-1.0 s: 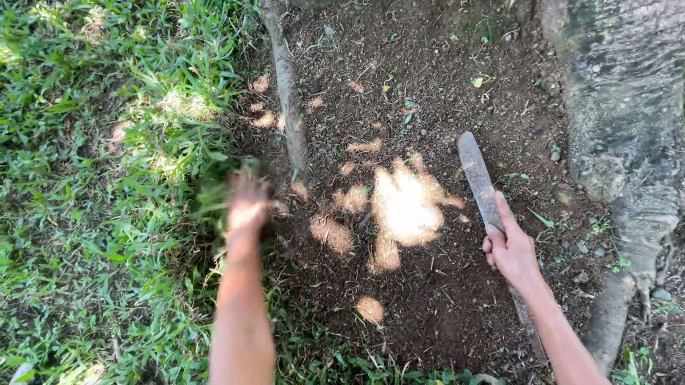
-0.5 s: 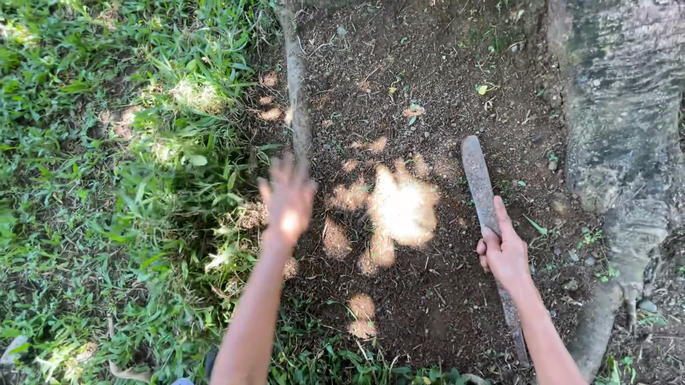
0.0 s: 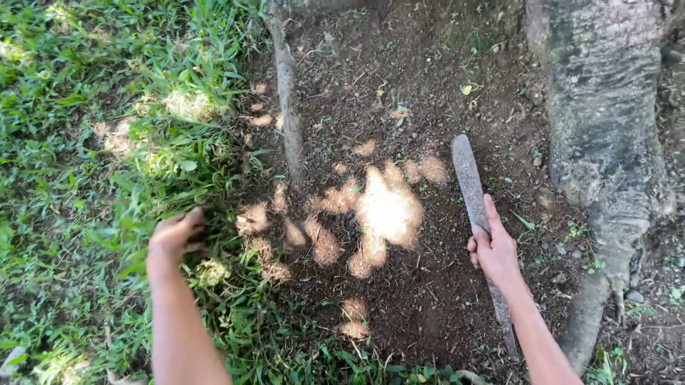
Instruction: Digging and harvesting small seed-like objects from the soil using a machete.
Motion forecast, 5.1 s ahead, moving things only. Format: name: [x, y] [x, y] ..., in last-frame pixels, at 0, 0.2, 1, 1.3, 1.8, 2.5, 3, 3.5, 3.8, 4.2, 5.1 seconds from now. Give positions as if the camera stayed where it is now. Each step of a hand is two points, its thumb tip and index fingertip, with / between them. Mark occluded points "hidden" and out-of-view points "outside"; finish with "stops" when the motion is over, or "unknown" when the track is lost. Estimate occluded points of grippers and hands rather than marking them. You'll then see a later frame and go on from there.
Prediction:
left hand: [194, 212]/[192, 213] [223, 193]/[217, 190] [345, 180]/[347, 174] [346, 140]/[343, 131] [358, 185]/[363, 184] [361, 126]/[358, 122] [372, 104]/[378, 107] [193, 205]/[192, 200] [191, 206]/[177, 206] [377, 95]/[371, 90] [382, 106]/[385, 104]

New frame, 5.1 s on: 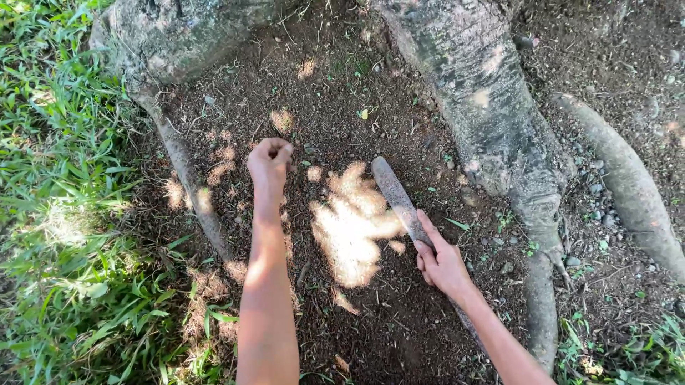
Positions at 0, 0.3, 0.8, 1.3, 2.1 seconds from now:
left hand: [289, 149]/[291, 147] [300, 156]/[304, 158] [271, 155]/[271, 151] [147, 231]/[121, 241] [210, 180]/[213, 180]

